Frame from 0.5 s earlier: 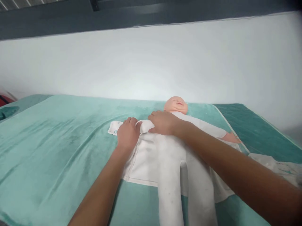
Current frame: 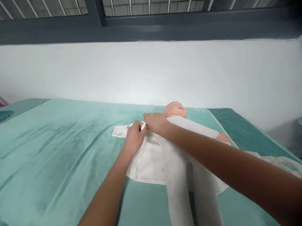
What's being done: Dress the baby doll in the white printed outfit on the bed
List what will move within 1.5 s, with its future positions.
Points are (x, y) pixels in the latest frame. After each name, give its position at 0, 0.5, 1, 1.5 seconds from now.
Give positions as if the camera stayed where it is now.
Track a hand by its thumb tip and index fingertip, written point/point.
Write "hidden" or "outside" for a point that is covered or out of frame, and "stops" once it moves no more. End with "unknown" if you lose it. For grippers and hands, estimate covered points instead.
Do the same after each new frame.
baby doll with white cloth body: (179, 151) (181, 143) (175, 143) (166, 144)
white printed baby top: (150, 162) (151, 160) (149, 160) (143, 161)
left hand: (145, 126)/(140, 131) (147, 123)/(144, 132) (149, 120)/(148, 128) (164, 113)/(162, 120)
right hand: (148, 127)/(148, 121) (198, 124)/(200, 125) (191, 127)/(192, 119) (181, 132)/(185, 122)

